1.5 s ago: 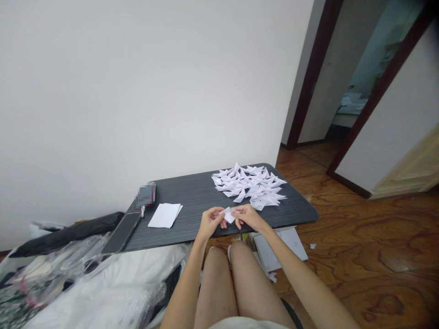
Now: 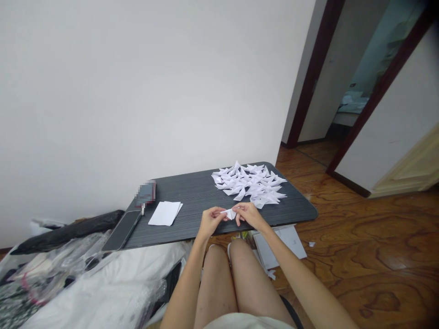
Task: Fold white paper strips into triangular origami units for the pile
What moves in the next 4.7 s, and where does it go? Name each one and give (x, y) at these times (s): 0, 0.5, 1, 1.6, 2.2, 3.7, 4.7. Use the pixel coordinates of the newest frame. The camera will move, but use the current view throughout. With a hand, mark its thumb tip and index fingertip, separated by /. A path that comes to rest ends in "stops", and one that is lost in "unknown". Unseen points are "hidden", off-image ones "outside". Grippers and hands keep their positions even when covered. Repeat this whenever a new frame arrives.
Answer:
white origami paper: (230, 214) (232, 216) (231, 218) (225, 205) (224, 207) (226, 206) (229, 212)
left hand: (228, 214)/(227, 212) (227, 213)/(229, 214) (228, 215)/(229, 217) (223, 209)/(223, 208) (223, 211)/(224, 212) (223, 209)/(227, 202) (228, 211)/(226, 206)
right hand: (234, 209)/(231, 212) (231, 212)/(231, 216) (232, 208)/(231, 217) (227, 208)/(223, 209) (225, 211)/(224, 208) (230, 207)/(225, 198) (231, 210)/(227, 201)

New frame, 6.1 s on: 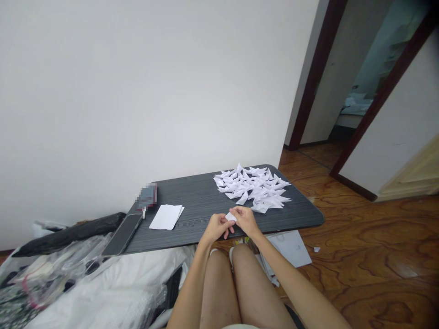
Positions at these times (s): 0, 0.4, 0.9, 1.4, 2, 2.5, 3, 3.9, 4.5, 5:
left hand: (234, 220)/(233, 226) (231, 217)/(232, 222) (227, 215)/(230, 211) (226, 216)/(230, 212) (226, 216)/(229, 211) (225, 216)/(229, 212) stops
right hand: (230, 210)/(229, 216) (231, 211)/(230, 215) (230, 214)/(226, 213) (230, 215)/(224, 209) (229, 216)/(223, 208) (229, 214)/(224, 211) (230, 215)/(225, 214) (231, 213)/(227, 216) (232, 211)/(229, 212) (235, 209)/(231, 212)

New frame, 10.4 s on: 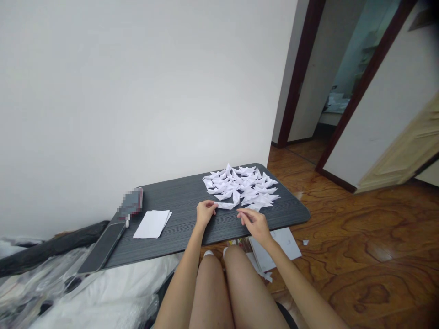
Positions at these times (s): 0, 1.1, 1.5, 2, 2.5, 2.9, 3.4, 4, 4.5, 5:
white origami paper: (224, 206) (216, 201) stops
white origami paper: (152, 224) (152, 224) (150, 226) (149, 225) (215, 214) (217, 227) (217, 230) (215, 215) (212, 223) (211, 224)
left hand: (219, 205)/(218, 206) (162, 238)/(160, 227) (161, 233)/(155, 235) (155, 232)/(156, 233) (200, 215)/(201, 218) (208, 224)/(211, 219) (204, 227)/(207, 225) (208, 213)/(211, 209) (210, 218)/(208, 207) (209, 218)/(212, 215)
right hand: (243, 215)/(237, 212) (251, 217)/(246, 214) (251, 218)/(247, 216) (251, 218)/(248, 216) (224, 216)/(219, 224) (223, 220)/(218, 218) (228, 225)/(226, 226) (230, 220)/(223, 222) (214, 210)/(213, 206) (216, 209)/(217, 207)

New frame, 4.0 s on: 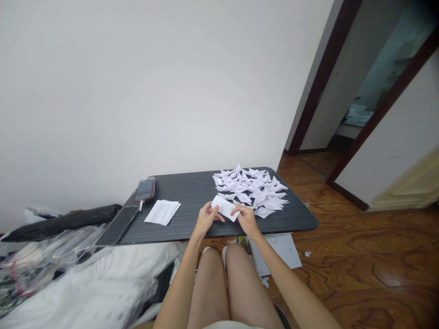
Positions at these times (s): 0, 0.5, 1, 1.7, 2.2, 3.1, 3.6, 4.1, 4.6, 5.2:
white origami paper: (225, 207) (221, 215) (220, 216) (220, 218) (217, 218) (211, 209) (220, 213) (223, 218) (223, 216) (223, 214)
left hand: (218, 206)/(220, 203) (219, 211)/(217, 201) (218, 211)/(220, 208) (218, 209)/(220, 210) (214, 208)/(217, 211) (203, 201)/(205, 204) (216, 207)/(216, 210) (218, 212)/(220, 210) (216, 212)/(218, 212) (218, 211)/(220, 209)
right hand: (237, 215)/(230, 216) (223, 204)/(222, 200) (224, 203)/(226, 202) (223, 205)/(224, 204) (222, 204)/(222, 208) (218, 222)/(219, 221) (221, 208)/(221, 213) (227, 212)/(223, 211) (227, 210)/(223, 210) (225, 211)/(224, 198)

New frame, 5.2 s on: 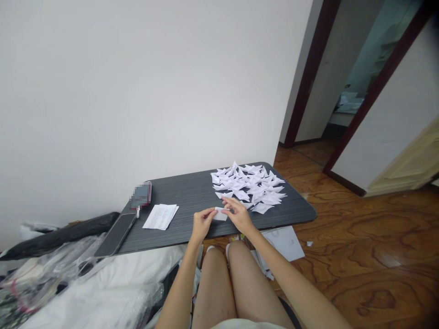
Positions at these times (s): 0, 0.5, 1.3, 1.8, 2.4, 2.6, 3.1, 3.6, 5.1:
right hand: (223, 211)/(221, 198) (223, 212)/(222, 211) (223, 208)/(222, 213) (221, 208)/(217, 205) (221, 210)/(216, 204) (223, 209)/(218, 204) (219, 211)/(215, 210) (222, 214)/(213, 211) (221, 215)/(219, 205)

